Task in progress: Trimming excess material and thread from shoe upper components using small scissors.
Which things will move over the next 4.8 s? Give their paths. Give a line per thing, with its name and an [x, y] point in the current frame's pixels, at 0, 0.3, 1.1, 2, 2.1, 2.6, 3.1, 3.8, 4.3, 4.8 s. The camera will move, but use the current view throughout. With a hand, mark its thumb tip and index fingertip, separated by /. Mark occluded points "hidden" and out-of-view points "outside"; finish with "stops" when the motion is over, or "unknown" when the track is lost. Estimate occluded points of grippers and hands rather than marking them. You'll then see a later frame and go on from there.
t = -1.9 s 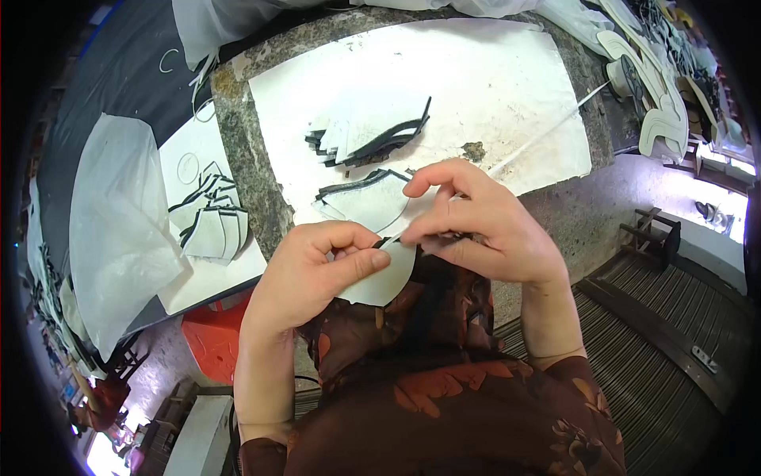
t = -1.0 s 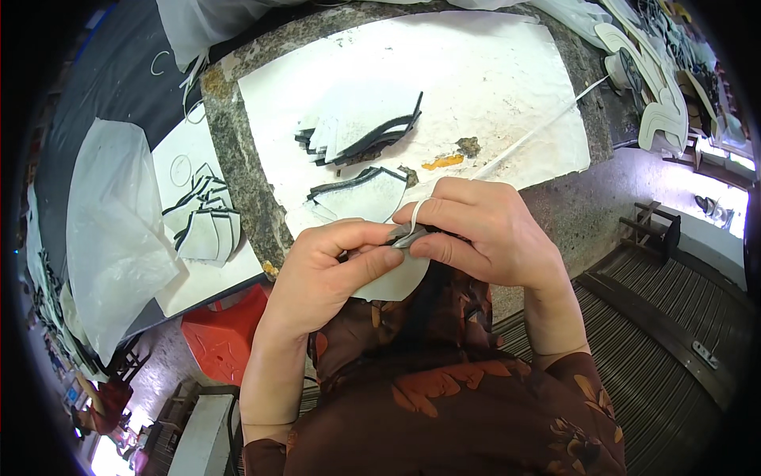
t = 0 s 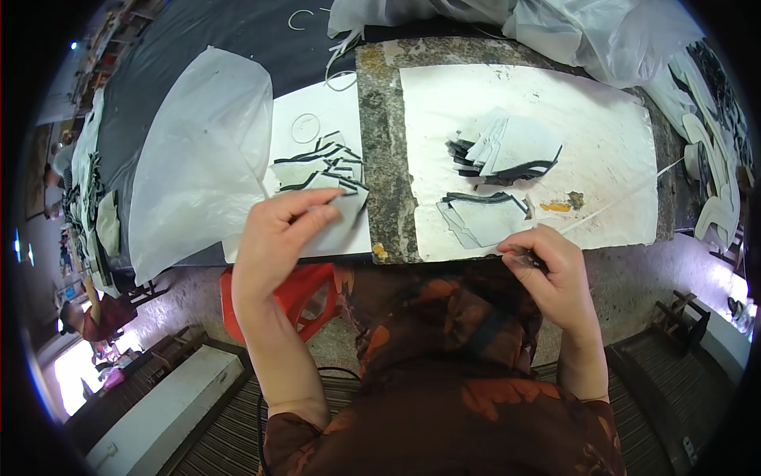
small black thread snips: [530, 258] [474, 291] [518, 257] [475, 215] [475, 215] [487, 211] [492, 214] [497, 213] [522, 204] [533, 205]
long thin white tape: [609, 206] [589, 215] [588, 202] [598, 189] [599, 189] [599, 189] [601, 187] [601, 187] stops
left hand: [332, 213]/[335, 196] [339, 202]/[320, 148] [457, 253]/[464, 225] [457, 266]/[468, 241] [456, 264]/[467, 238] [456, 262]/[465, 236] [456, 261]/[465, 233] [459, 261]/[469, 217] stops
right hand: [510, 263]/[508, 245] [479, 291]/[465, 274] [490, 259]/[492, 253] [474, 222]/[480, 206] [474, 222]/[480, 206] [484, 213]/[488, 207] [487, 216]/[495, 213] [487, 212]/[500, 218] [510, 210]/[520, 208] [517, 215]/[522, 210]

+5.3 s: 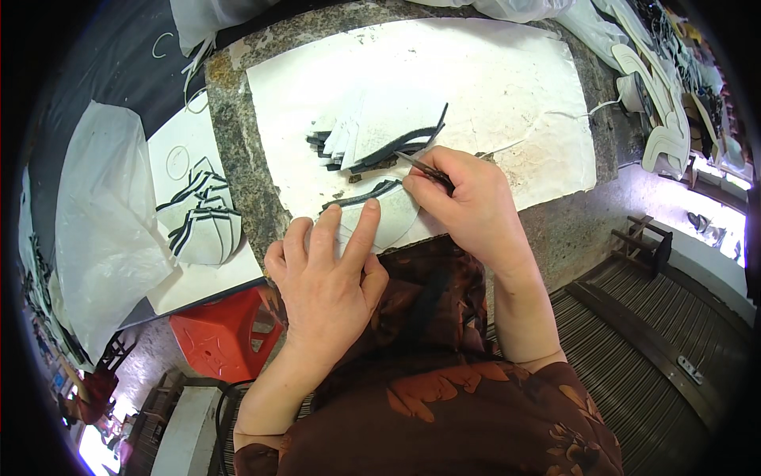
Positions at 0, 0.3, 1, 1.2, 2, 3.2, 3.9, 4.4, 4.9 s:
small black thread snips: [429, 171] [427, 171] [430, 176] [440, 189] [432, 246] [411, 233] [447, 221] [378, 248] [453, 208]
pale shoe piece with black edge: [385, 215] [385, 215] [387, 216] [386, 228] [370, 293] [399, 287] [386, 286] [297, 314] [181, 236]
long thin white tape: [526, 136] [526, 136] [550, 115] [551, 119] [526, 156] [547, 147] [538, 157] [509, 161] [535, 143]
left hand: [362, 262]/[370, 208] [362, 261]/[377, 207] [377, 242]/[353, 199] [384, 243]/[358, 208] [371, 254]/[374, 245] [395, 246]/[397, 232] [374, 258]/[371, 252] [315, 287]/[312, 286] [222, 262]/[167, 199]
right hand: [411, 181]/[421, 174] [410, 179]/[421, 172] [414, 188]/[419, 171] [415, 204]/[418, 184] [448, 237]/[418, 228] [418, 248]/[411, 220] [405, 247]/[414, 245] [338, 265]/[347, 259] [412, 227]/[401, 193]

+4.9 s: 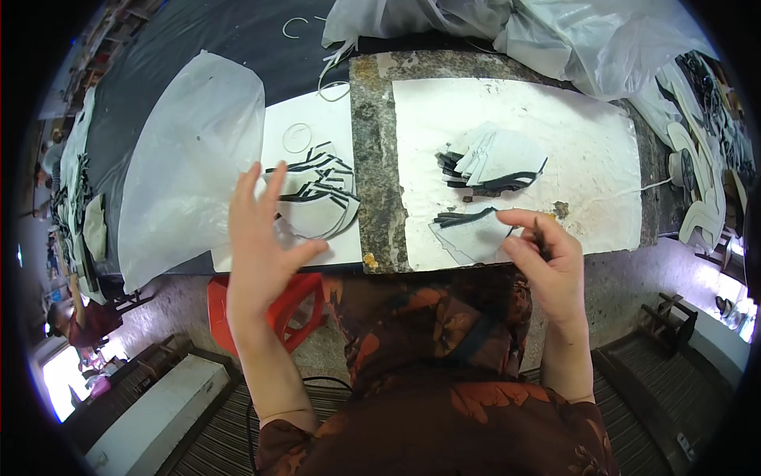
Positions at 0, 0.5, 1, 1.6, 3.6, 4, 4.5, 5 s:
small black thread snips: [535, 238] [538, 242] [466, 304] [474, 237] [483, 220] [491, 218] [501, 215] [499, 212]
long thin white tape: [601, 199] [604, 195] [579, 209] [582, 191] [585, 187] stops
left hand: [314, 240]/[283, 165] [328, 216]/[321, 160] [454, 262]/[455, 252] [440, 273]/[448, 249] [455, 273]/[448, 228] [451, 261]/[451, 228] [452, 260]/[467, 228] [451, 259]/[472, 227]
right hand: [501, 247]/[498, 219] [516, 242]/[512, 228] [468, 307]/[460, 288] [462, 236]/[465, 232] [481, 219]/[489, 218] [487, 221]/[496, 221] [490, 220]/[501, 211] [493, 217]/[504, 204]

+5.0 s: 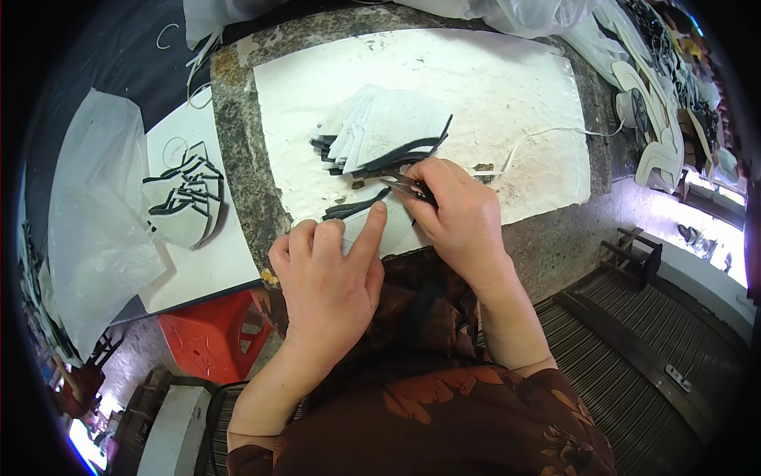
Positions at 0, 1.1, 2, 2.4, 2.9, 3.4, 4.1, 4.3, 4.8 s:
small black thread snips: [411, 188] [434, 233] [419, 236] [420, 236] [441, 230] [429, 234] [374, 297] [377, 304] [397, 272]
pale shoe piece with black edge: [391, 226] [385, 273] [377, 272] [391, 273] [393, 275] [372, 270] [192, 229] stops
long thin white tape: [523, 138] [537, 174] [545, 163] [544, 164] [549, 165] [531, 167] [516, 178] [513, 186] [510, 189]
left hand: [364, 252]/[380, 212] [381, 260]/[374, 256] [371, 249]/[378, 230] [388, 253]/[396, 232] [390, 254]/[399, 229] [349, 271]/[343, 267] [303, 284]/[289, 221] [351, 281]/[351, 251] [349, 287]/[345, 273]
right hand: [406, 194]/[416, 178] [403, 252]/[401, 237] [415, 253]/[412, 219] [412, 254]/[411, 223] [416, 248]/[416, 233] [389, 251]/[397, 247] [374, 294]/[346, 285] [378, 304]/[359, 291] [372, 280]/[375, 267]

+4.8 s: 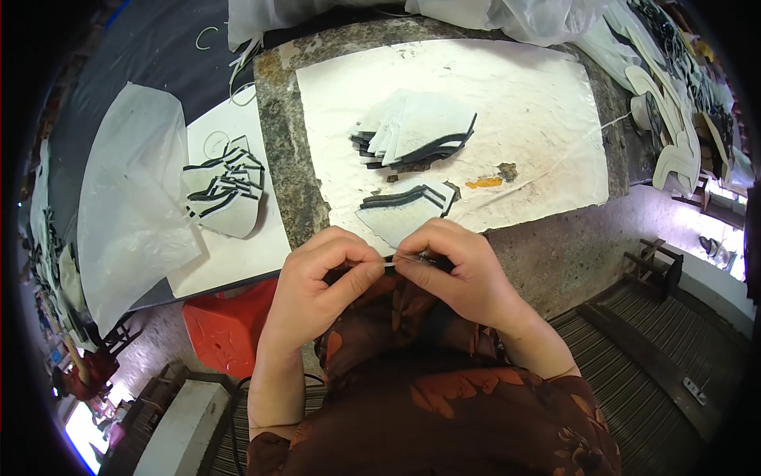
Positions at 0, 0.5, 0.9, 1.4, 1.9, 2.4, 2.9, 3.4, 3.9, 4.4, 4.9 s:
small black thread snips: [424, 261] [387, 215] [383, 212] [384, 208] [402, 193] [418, 194] [433, 198] [440, 216] [453, 189] [458, 183] [454, 180]
long thin white tape: [529, 184] [519, 143] [519, 142] [523, 147] [518, 121] [524, 131] [527, 134] [527, 139] [529, 126] [530, 132] [532, 132]
left hand: [380, 274]/[376, 260] [381, 270]/[385, 240] [377, 263]/[380, 235] [379, 264]/[380, 235] [385, 257]/[372, 213] [381, 237]/[377, 208] [381, 236]/[376, 212] [380, 236]/[381, 211] [372, 243]/[396, 213] [370, 245]/[400, 211] [368, 249]/[410, 208]
right hand: [401, 268]/[404, 256] [391, 223]/[391, 208] [387, 221]/[390, 207] [388, 214]/[391, 203] [400, 200]/[407, 192] [415, 197]/[421, 192] [424, 203]/[427, 187] [449, 217]/[428, 199] [443, 198]/[442, 186] [442, 187]/[457, 184] [445, 192]/[452, 175]

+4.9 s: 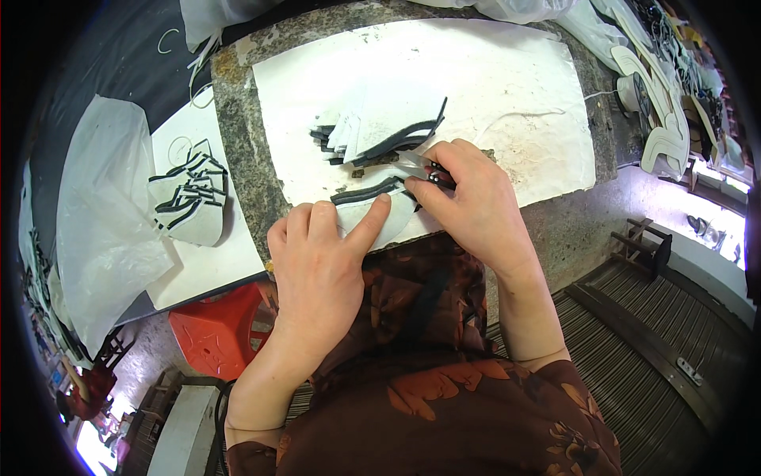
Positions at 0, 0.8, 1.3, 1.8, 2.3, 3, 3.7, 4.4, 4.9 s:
small black thread snips: [427, 170] [423, 171] [434, 195] [440, 212] [430, 221] [427, 223] [455, 210] [418, 225] [382, 302]
pale shoe piece with black edge: [386, 218] [386, 218] [383, 225] [379, 229] [374, 261] [396, 257] [395, 258] [215, 222] [199, 219]
long thin white tape: [511, 114] [523, 118] [538, 131] [547, 139] [540, 141] [545, 143] [546, 145] [523, 146] [526, 168]
left hand: [339, 248]/[381, 202] [354, 240]/[347, 199] [363, 240]/[347, 218] [399, 238]/[387, 210] [385, 235]/[381, 240] [406, 235]/[408, 223] [376, 215]/[384, 189] [189, 251]/[182, 232] [338, 262]/[346, 214]
right hand: [418, 183]/[426, 164] [403, 187]/[424, 163] [414, 209]/[419, 184] [416, 229]/[417, 213] [452, 211]/[418, 197] [430, 235]/[419, 208] [422, 233]/[428, 229] [379, 236]/[372, 220] [381, 300]/[351, 290]

